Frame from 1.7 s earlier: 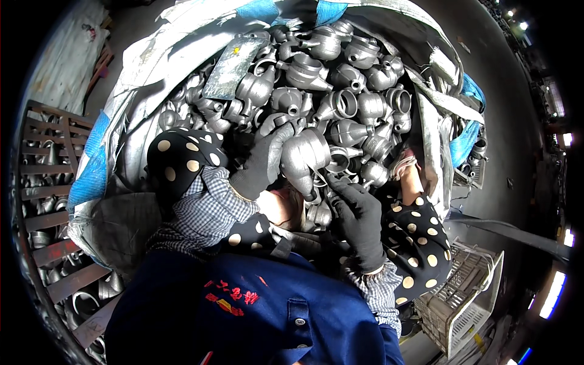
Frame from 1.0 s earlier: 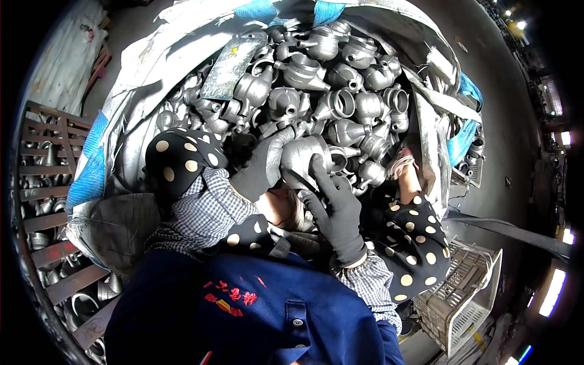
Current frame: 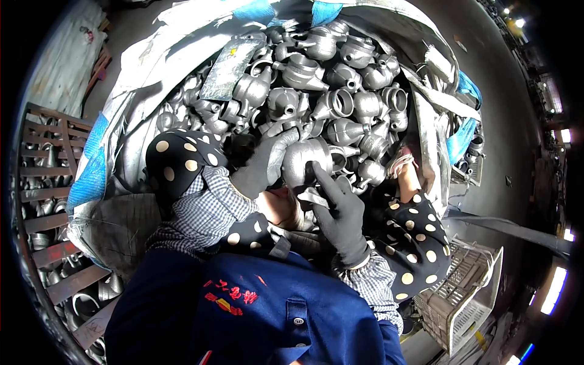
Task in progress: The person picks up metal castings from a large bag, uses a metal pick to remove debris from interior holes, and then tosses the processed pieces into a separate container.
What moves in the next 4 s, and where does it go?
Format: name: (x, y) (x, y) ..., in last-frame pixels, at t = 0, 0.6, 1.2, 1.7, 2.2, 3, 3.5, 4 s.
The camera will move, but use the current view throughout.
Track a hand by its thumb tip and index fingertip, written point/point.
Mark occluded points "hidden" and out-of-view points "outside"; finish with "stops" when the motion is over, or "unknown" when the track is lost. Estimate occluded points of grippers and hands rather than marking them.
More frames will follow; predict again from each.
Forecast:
thin metal pick: (313, 198) (318, 197) (326, 184) (361, 166) (365, 163) hidden hidden (346, 173)
gray spouted metal casting: (306, 162) (303, 161) (301, 159) (315, 147) (316, 150) (316, 144) (31, 165) hidden
left hand: (297, 129)/(301, 124) (295, 125)/(306, 124) (289, 124)/(301, 123) (288, 115)/(301, 111) (283, 118)/(293, 113) (278, 126)/(308, 125) (26, 176)/(23, 153) (77, 118)/(92, 94)
right hand: (313, 201)/(313, 169) (315, 200)/(317, 167) (324, 194)/(323, 182) (343, 174)/(335, 165) (344, 175)/(336, 168) (340, 175)/(319, 179) (316, 168)/(302, 170) (326, 196)/(322, 182)

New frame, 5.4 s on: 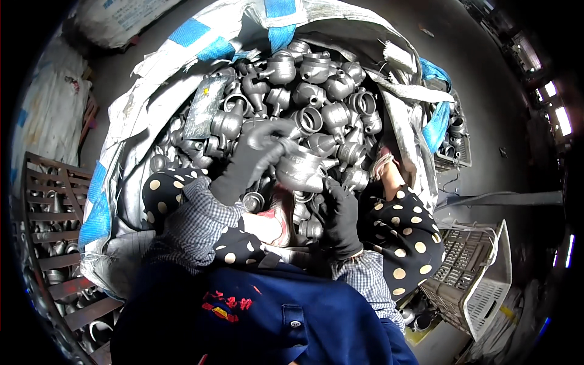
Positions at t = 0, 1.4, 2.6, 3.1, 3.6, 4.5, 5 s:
thin metal pick: hidden (338, 170) (333, 173) (327, 174) (321, 171) hidden hidden
gray spouted metal casting: (300, 171) (298, 162) (289, 166) (291, 158) (287, 157) (242, 155) hidden
left hand: (287, 142)/(291, 130) (273, 146)/(281, 132) (272, 142)/(277, 139) (267, 137)/(291, 136) (270, 137)/(296, 137) (211, 144)/(246, 127) unknown
right hand: (329, 183)/(321, 184) (328, 178)/(309, 187) (321, 185)/(306, 190) (318, 190)/(305, 194) (316, 187)/(297, 192) (312, 197)/(294, 203) (311, 191)/(302, 189)

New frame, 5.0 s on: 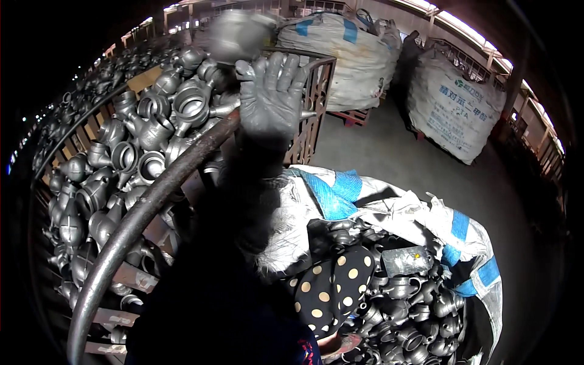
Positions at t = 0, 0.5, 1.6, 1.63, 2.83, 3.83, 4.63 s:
gray spouted metal casting: (449, 305) (449, 305) (413, 349) (411, 353) (390, 359) (393, 351) (396, 353)
left hand: (295, 97)/(325, 90) (437, 286)/(441, 284) (416, 342)/(419, 340) (411, 347)/(415, 344) (397, 342)/(399, 342) (397, 326)/(408, 326) (407, 330)/(417, 332)
right hand: (370, 364)/(368, 357) outside/(372, 361) outside outside outside outside outside

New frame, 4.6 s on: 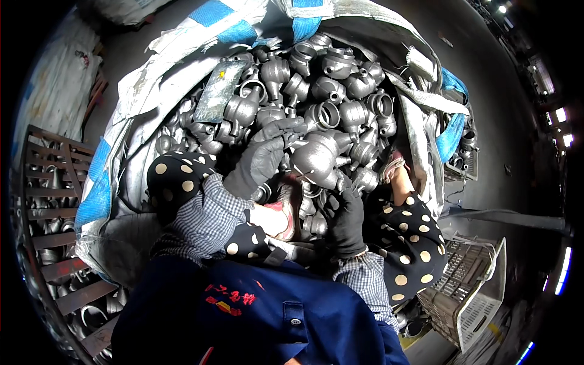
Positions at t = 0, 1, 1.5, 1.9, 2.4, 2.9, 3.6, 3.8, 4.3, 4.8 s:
thin metal pick: hidden (353, 169) (346, 173) (340, 174) (350, 171) hidden hidden hidden (346, 173) (340, 172)
gray spouted metal casting: (316, 161) (301, 161) (302, 160) (305, 151) (290, 148) (255, 147) hidden hidden hidden hidden
gray spouted metal casting: (270, 117) (270, 117) (270, 117) (270, 117) (270, 117) hidden hidden hidden hidden (271, 130)
left hand: (282, 140)/(299, 122) (282, 129)/(287, 116) (277, 128)/(293, 119) (280, 126)/(311, 130) (276, 133)/(302, 130) (244, 131)/(271, 121) (29, 244)/(27, 220) (119, 135)/(135, 120) (277, 145)/(281, 111) (275, 147)/(262, 110)
right hand: (346, 181)/(335, 174) (333, 183)/(322, 182) (333, 187)/(317, 186) (335, 185)/(316, 191) (338, 181)/(320, 193) (339, 184)/(325, 188) (317, 181)/(303, 183) (330, 190)/(313, 184) (328, 191)/(313, 189) (326, 191)/(310, 194)

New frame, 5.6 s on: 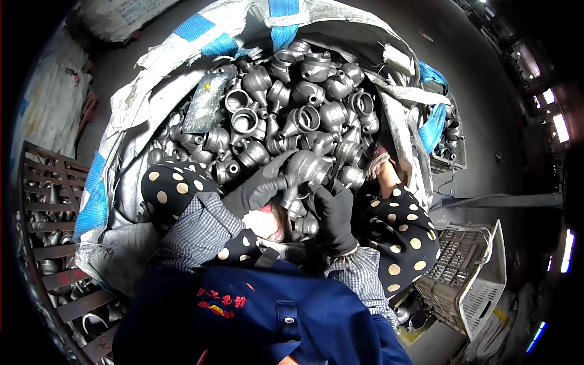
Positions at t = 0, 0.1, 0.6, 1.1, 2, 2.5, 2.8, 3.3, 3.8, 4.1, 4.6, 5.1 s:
thin metal pick: (335, 173) (321, 181) (321, 170) (326, 169) (339, 166) (333, 168) (329, 170) (328, 165) (331, 166) (331, 165) (326, 167) (320, 168)
gray spouted metal casting: (307, 171) (303, 174) (272, 154) (283, 159) (293, 156) (296, 157) (295, 158) (289, 160) (284, 160) (286, 161) (294, 156) (255, 143)
left hand: (288, 171)/(297, 152) (283, 159)/(299, 155) (253, 140)/(282, 140) (264, 142)/(286, 139) (267, 148)/(270, 128) (266, 147)/(274, 126) (266, 146)/(278, 126) (260, 143)/(271, 125) (260, 139)/(267, 124) (261, 142)/(266, 127) (263, 142)/(269, 134) (231, 131)/(268, 127)
right hand: (313, 183)/(309, 178) (303, 192)/(301, 184) (305, 185)/(297, 192) (310, 190)/(299, 180) (324, 181)/(315, 177) (325, 181)/(315, 187) (325, 182)/(314, 186) (323, 176)/(309, 181) (319, 179)/(306, 178) (321, 176)/(308, 183) (318, 184)/(304, 191) (314, 177)/(300, 185)

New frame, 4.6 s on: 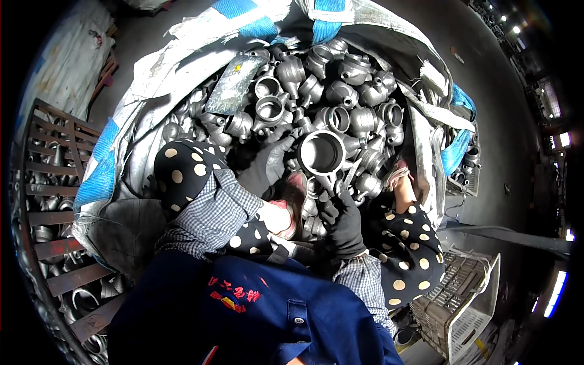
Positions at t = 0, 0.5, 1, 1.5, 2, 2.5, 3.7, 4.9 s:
thin metal pick: (351, 173) (346, 173) (342, 175) (338, 177) (334, 180) (355, 169) (345, 180) (351, 178)
gray spouted metal casting: (321, 156) (284, 135) (45, 186) hidden hidden hidden hidden hidden
gray spouted metal casting: (270, 110) (270, 110) (270, 110) (270, 110) (271, 112) (305, 136) (307, 159) (320, 163)
left hand: (292, 136)/(298, 129) (261, 118)/(301, 122) (36, 216)/(38, 174) (137, 105)/(149, 91) (276, 123)/(274, 112) (297, 118)/(301, 124) (285, 141)/(297, 136) unknown
right hand: (341, 188)/(326, 193) (339, 182)/(323, 186) (332, 185)/(318, 186) (334, 191)/(323, 192) (322, 190)/(309, 192) (337, 181)/(330, 173) (323, 189)/(324, 177) (347, 185)/(330, 195)

